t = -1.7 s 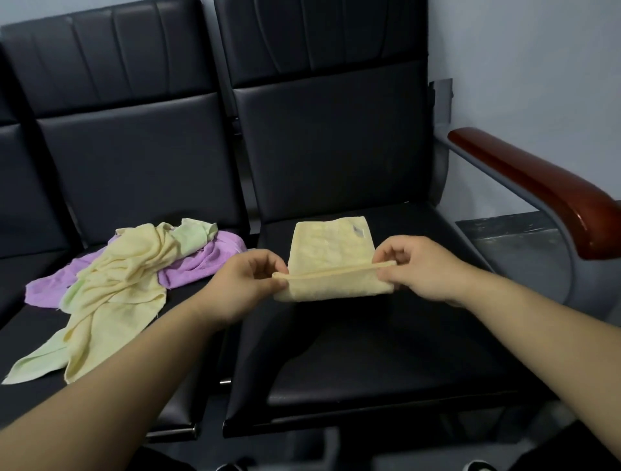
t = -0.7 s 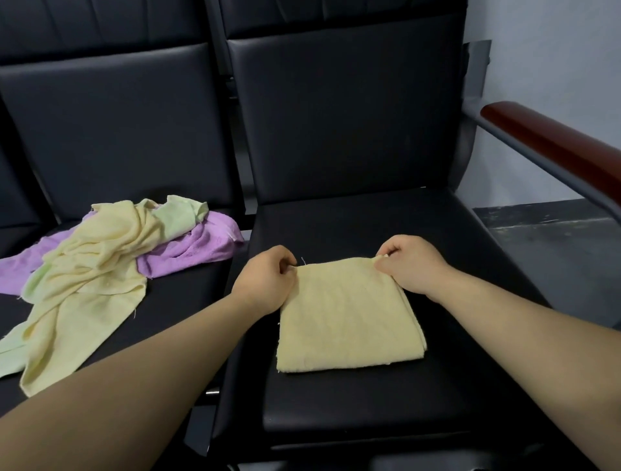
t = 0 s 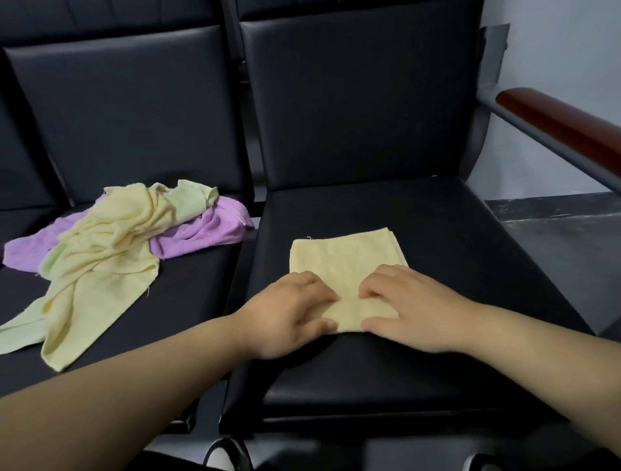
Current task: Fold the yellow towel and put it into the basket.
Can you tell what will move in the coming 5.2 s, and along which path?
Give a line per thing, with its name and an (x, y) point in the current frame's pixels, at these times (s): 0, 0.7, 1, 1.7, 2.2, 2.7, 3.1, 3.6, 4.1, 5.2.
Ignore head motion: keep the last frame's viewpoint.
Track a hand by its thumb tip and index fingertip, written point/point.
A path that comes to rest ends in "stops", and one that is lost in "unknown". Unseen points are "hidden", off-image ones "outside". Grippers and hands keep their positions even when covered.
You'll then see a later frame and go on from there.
yellow towel: (348, 280) (349, 273) (348, 263) (350, 261) (350, 257) (346, 260) (354, 247) outside outside hidden
left hand: (334, 323)/(337, 298) (317, 284)/(320, 264) (307, 257)/(308, 245) (306, 242)/(305, 241) (305, 247)/(311, 242) (307, 261)/(321, 252) (313, 263)/(320, 247) outside outside (304, 294)/(289, 264)
right hand: (363, 323)/(361, 302) (368, 275)/(366, 265) (385, 264)/(378, 238) (379, 235)/(380, 230) (377, 233)/(383, 229) (372, 254)/(371, 244) (393, 227)/(384, 219) outside outside (420, 292)/(413, 237)

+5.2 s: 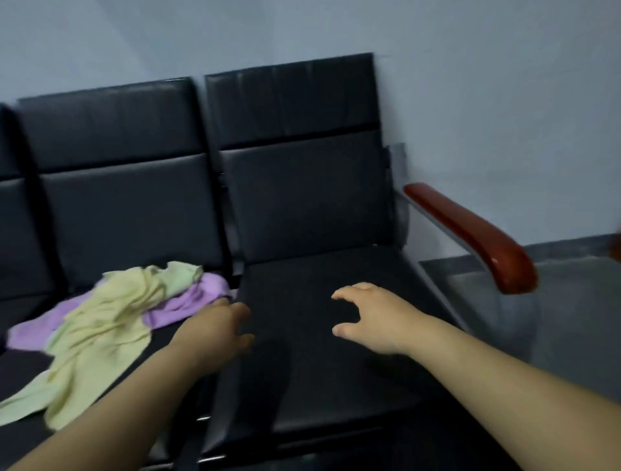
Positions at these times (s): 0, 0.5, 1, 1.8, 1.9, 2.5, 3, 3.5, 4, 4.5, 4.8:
yellow towel: (102, 332) (102, 332) (99, 333) (203, 289) (260, 301) (318, 318) (316, 313) (302, 309) (317, 314) (318, 311) (312, 310)
left hand: (257, 340)/(249, 320) (86, 358)/(62, 340) (70, 357)/(77, 346) (215, 323)/(211, 292) (249, 332)/(248, 299) (278, 356)/(286, 330) (278, 372)/(286, 363) (268, 300)/(272, 297) (274, 319)/(282, 307) (273, 286)/(283, 285) (264, 289)/(273, 287)
right hand: (332, 327)/(330, 290) (143, 317)/(150, 301) (118, 295)/(120, 283) (235, 226)/(231, 220) (298, 231)/(299, 224) (332, 319)/(335, 297) (305, 366)/(298, 363) (325, 298)/(315, 290) (322, 274)/(311, 273) (327, 275)/(316, 277) (315, 299)/(308, 296)

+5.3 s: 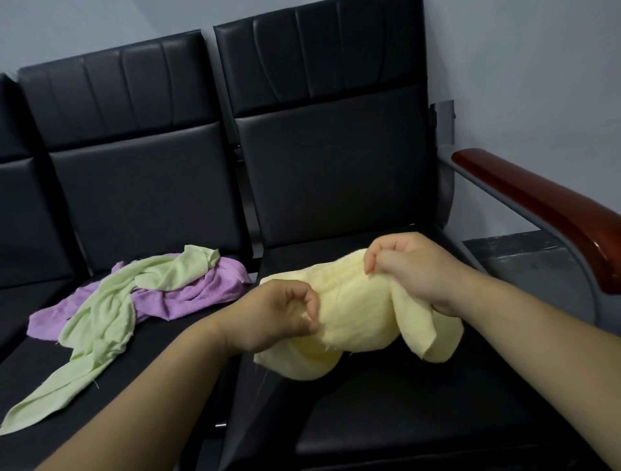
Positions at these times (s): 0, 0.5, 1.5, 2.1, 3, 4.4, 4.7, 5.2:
yellow towel: (357, 311) (356, 310) (332, 306) (332, 310) (326, 334) (344, 369) (348, 386) (341, 383)
left hand: (318, 327)/(314, 319) (312, 330)/(319, 328) (299, 260)/(300, 261) (275, 272)/(287, 277) (279, 327)/(285, 318) (289, 349)/(302, 344) (286, 369)/(297, 365) (287, 364)/(297, 360)
right hand: (368, 262)/(361, 274) (384, 263)/(371, 282) (362, 310)/(349, 315) (371, 322)/(353, 324) (373, 323)/(354, 320) (386, 323)/(371, 325) (387, 349)/(373, 347) (382, 339)/(370, 340)

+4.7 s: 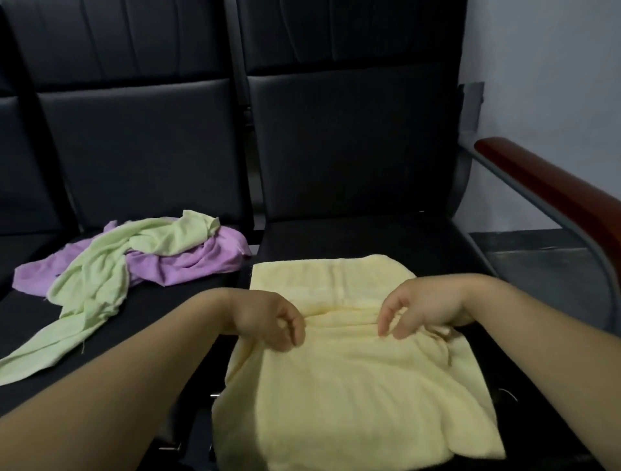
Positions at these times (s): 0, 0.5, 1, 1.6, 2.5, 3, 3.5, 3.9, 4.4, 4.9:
yellow towel: (349, 369) (343, 365) (343, 359) (345, 356) (339, 354) (340, 353) (342, 352) (342, 350) (340, 357) (328, 254)
left hand: (287, 347)/(299, 344) (289, 343)/(299, 339) (301, 301)/(307, 298) (299, 295)/(308, 296) (266, 277)/(272, 277) (262, 279)/(266, 280) (262, 275)/(264, 275) (261, 272)/(259, 276) (240, 276)/(227, 275) (183, 136)/(192, 134)
right hand: (393, 337)/(378, 333) (389, 326)/(375, 326) (373, 294)/(363, 286) (397, 280)/(392, 274) (405, 285)/(397, 283) (415, 278)/(403, 279) (417, 283)/(408, 282) (423, 283)/(411, 280) (413, 266)/(405, 267) (458, 87)/(435, 83)

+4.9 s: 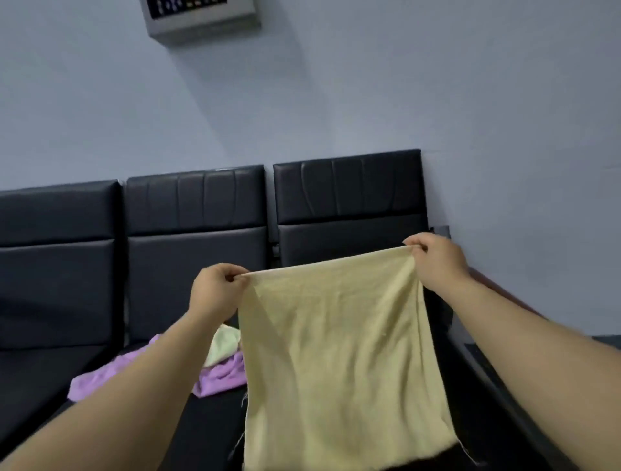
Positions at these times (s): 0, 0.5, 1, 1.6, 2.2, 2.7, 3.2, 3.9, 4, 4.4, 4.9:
yellow towel: (342, 361) (351, 342) (355, 428) (355, 421) (353, 409) (360, 402) (362, 400) (354, 381) (354, 383) (363, 464) (357, 430)
left hand: (246, 278)/(252, 277) (256, 348)/(256, 348) (263, 387)/(265, 388) (281, 381)/(283, 376) (368, 432)/(362, 412) (355, 420)/(345, 405) (342, 463)/(351, 454) (317, 385)/(316, 386) (317, 397)/(314, 395) (312, 430)/(315, 421) (312, 372)/(314, 365)
right hand: (417, 246)/(403, 243) (445, 329)/(431, 332) (433, 376)/(424, 371) (412, 367)/(407, 366) (404, 389)/(386, 381) (403, 450)/(387, 430) outside/(389, 448) (393, 380)/(389, 372) (390, 389)/(387, 381) (393, 425)/(388, 418) (383, 379)/(379, 368)

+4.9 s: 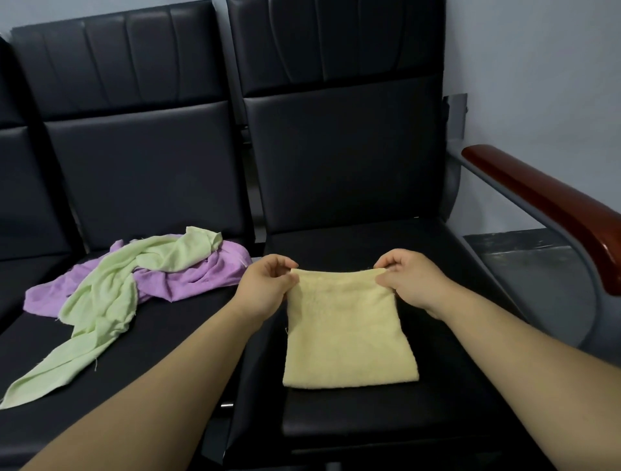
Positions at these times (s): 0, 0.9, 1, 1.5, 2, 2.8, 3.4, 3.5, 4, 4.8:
yellow towel: (346, 330) (340, 321) (341, 323) (340, 317) (342, 302) (343, 310) (347, 309) (346, 310) (347, 309) (581, 345)
left hand: (294, 275)/(296, 268) (330, 357)/(332, 336) (329, 373)/(332, 335) (313, 326)/(310, 304) (303, 289)/(306, 284) (304, 294)/(299, 283) (309, 308)/(320, 296) (311, 312)/(321, 297) (311, 313)/(318, 299) (513, 375)/(520, 342)
right hand: (377, 278)/(372, 267) (354, 356)/(348, 333) (357, 368)/(348, 332) (359, 314)/(356, 299) (372, 297)/(364, 275) (366, 285)/(374, 277) (372, 301)/(368, 292) (370, 306)/(367, 292) (377, 306)/(369, 287) outside

